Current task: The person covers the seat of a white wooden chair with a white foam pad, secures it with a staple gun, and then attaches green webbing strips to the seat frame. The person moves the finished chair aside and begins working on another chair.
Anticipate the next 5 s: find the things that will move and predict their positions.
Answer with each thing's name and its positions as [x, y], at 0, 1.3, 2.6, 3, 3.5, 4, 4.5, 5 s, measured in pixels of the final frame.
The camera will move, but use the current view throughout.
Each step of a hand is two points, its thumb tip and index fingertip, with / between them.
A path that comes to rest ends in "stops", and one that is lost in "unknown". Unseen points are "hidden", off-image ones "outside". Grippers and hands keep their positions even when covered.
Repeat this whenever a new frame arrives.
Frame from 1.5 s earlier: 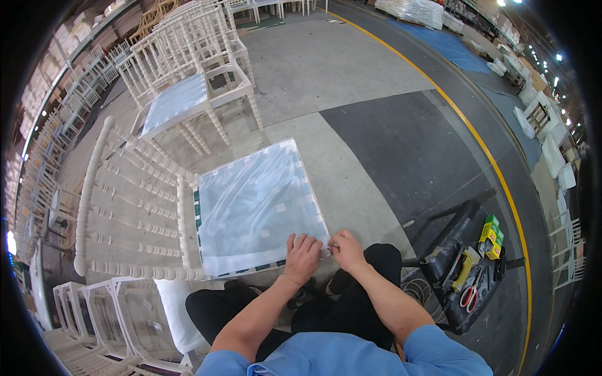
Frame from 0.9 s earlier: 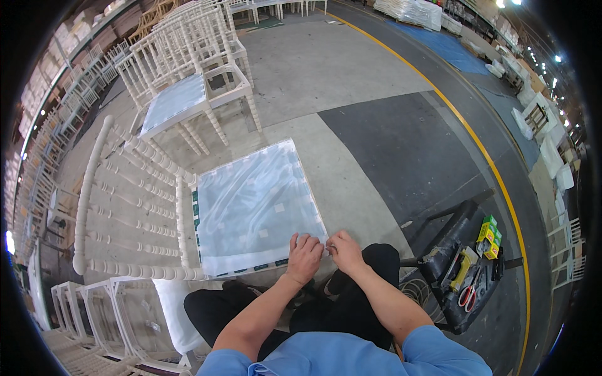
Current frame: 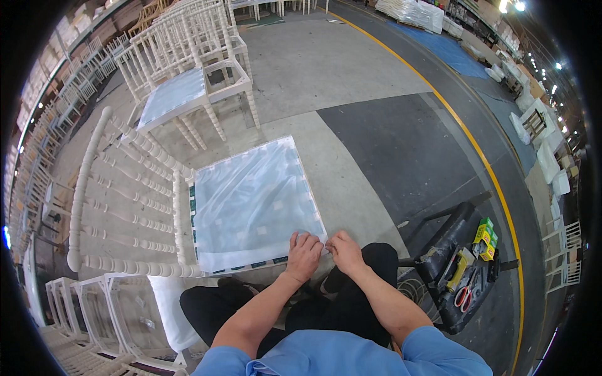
yellow pneumatic staple gun: [458, 268] [458, 268] [461, 269] [468, 239] [347, 240] [344, 241] [367, 227] [374, 225]
left hand: [320, 249]/[321, 246] [322, 252]/[323, 249] [320, 267]/[325, 248] [324, 267]/[328, 248] [324, 270]/[328, 247] [325, 271]/[330, 247] [272, 262]/[271, 265] [226, 259]/[235, 257]
right hand: [329, 247]/[328, 244] [332, 249]/[330, 247] [455, 266]/[461, 266] [458, 238]/[466, 227] [355, 252]/[338, 234] [354, 251]/[334, 236] [368, 231]/[365, 208] [376, 231]/[375, 208]

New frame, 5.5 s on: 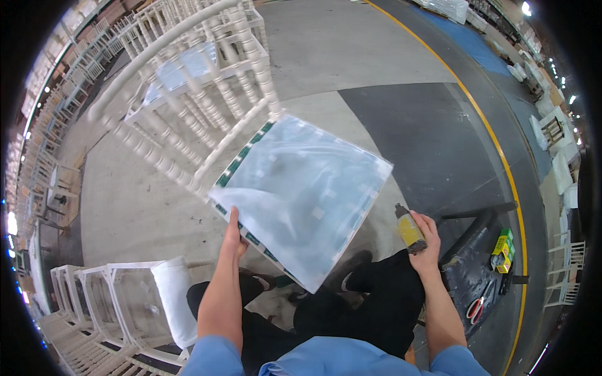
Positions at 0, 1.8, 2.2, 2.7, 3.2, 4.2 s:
white wooden spindle-back chair: [235, 146] [249, 136] stops
yellow pneumatic staple gun: [410, 230] [400, 235] [332, 247] [294, 251] [295, 253] [329, 257]
left hand: [234, 204]/[247, 209] [281, 244]/[279, 252] [280, 242]/[278, 248] [282, 244]/[279, 248] [282, 244]/[280, 249] [256, 219]/[257, 228]
right hand: [408, 236]/[413, 211] [397, 241]/[400, 217] [337, 264]/[316, 239] [304, 259]/[279, 249] [305, 257]/[279, 251] [334, 269]/[308, 244]

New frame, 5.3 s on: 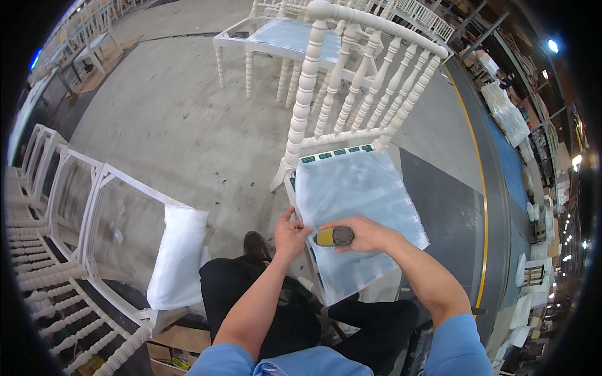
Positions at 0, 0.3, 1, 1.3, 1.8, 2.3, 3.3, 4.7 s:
yellow pneumatic staple gun: [336, 236] [333, 237] [328, 246] [327, 251] [325, 250] [324, 249] [316, 201] [363, 219]
left hand: [311, 228]/[306, 229] [310, 230]/[306, 230] [310, 202]/[299, 207] [309, 190]/[309, 190] [297, 185]/[291, 194] [298, 195]/[288, 199] [297, 197]/[292, 201] [302, 186]/[301, 184]
right hand: [338, 253]/[321, 229] [335, 253]/[318, 230] [336, 252]/[315, 236] [336, 255]/[316, 239] [334, 254]/[314, 238] [336, 254]/[312, 237] [321, 217]/[310, 198] [308, 170]/[305, 158]

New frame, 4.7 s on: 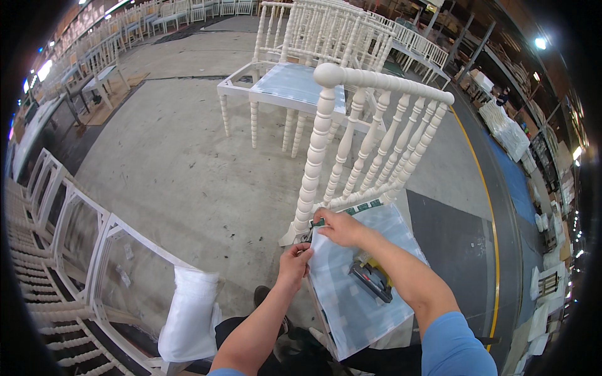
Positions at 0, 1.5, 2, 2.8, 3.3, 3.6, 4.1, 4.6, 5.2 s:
white wooden spindle-back chair: [354, 199] [354, 199] [354, 199] [354, 199] [354, 199] [354, 199] [354, 199] [355, 201] [362, 216]
white fabric seat cover: [362, 274] [361, 276] [362, 276] [363, 274] [363, 276] [363, 275] [362, 273] [365, 274] [380, 281]
yellow pneumatic staple gun: [373, 275] [373, 275] [373, 275] [373, 275] [372, 263] [333, 234] [321, 238] [422, 260] outside
left hand: [313, 248]/[311, 245] [309, 248]/[307, 250] [306, 249]/[305, 250] [304, 248]/[294, 249] [305, 245]/[297, 245] [306, 244]/[298, 245] [305, 245]/[298, 246] [307, 239]/[294, 239] [310, 251]/[302, 246]
right hand: [318, 233]/[315, 220] [317, 235]/[317, 232] [314, 229]/[314, 226] [371, 246]/[375, 240] [364, 272]/[366, 256] [334, 256]/[326, 233] [328, 256]/[310, 234] [411, 275]/[418, 240] outside

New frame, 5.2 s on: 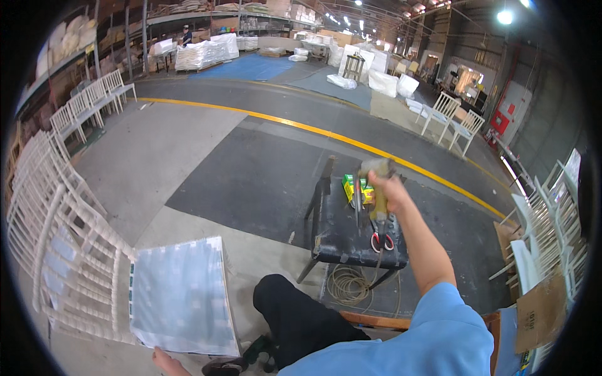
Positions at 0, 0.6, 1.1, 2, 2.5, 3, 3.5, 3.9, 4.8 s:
white wooden spindle-back chair: [127, 293] [115, 293] [115, 293] [115, 293] [103, 276] [168, 197] [191, 193] [183, 205] [171, 168]
white fabric seat cover: [182, 296] [175, 302] [175, 302] [175, 302] [154, 277] [194, 246] [194, 260] [182, 254] [157, 240]
yellow pneumatic staple gun: [373, 190] [334, 234] [339, 224] stops
left hand: [146, 343]/[147, 344] outside outside [82, 357]/[88, 361] [25, 254]/[35, 268] [128, 93]/[126, 91] [132, 89]/[133, 85] [94, 141]/[108, 110] [97, 154]/[99, 159]
right hand: [357, 169]/[357, 171] [338, 232]/[343, 226] [264, 313]/[254, 299] [246, 324]/[249, 316] [307, 306]/[310, 312] [188, 92]/[193, 109] [241, 104]/[232, 122] [279, 166]/[278, 176] [173, 137]/[164, 155]

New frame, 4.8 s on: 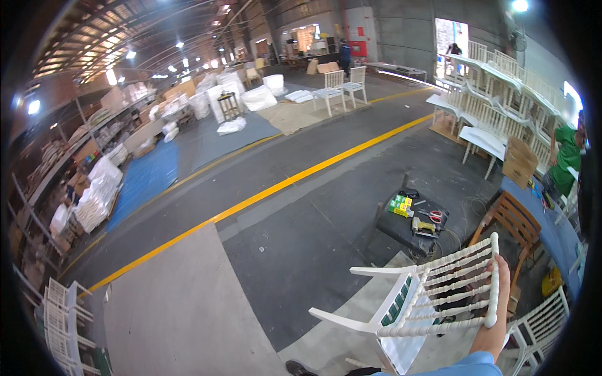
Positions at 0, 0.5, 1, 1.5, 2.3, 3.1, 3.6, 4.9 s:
white wooden spindle-back chair: [409, 301] [389, 300] [354, 243] [299, 150] [308, 102] [313, 86] [306, 82] [321, 88]
white fabric seat cover: [406, 340] [384, 343] [365, 287] [301, 190] [310, 121] [321, 102] [317, 92] [317, 93]
left hand: outside [207, 260]/[210, 258] [219, 235]/[219, 239] [208, 172]/[207, 175] [253, 138]/[252, 143] [270, 109]/[270, 111] [274, 102]/[274, 104] [296, 91]/[296, 94]
right hand: [506, 254]/[499, 264] [488, 285]/[480, 291] [419, 229]/[420, 231] [352, 131]/[354, 140] [335, 85]/[336, 90] [326, 72]/[326, 74] [308, 65]/[309, 66] [319, 80]/[317, 80]

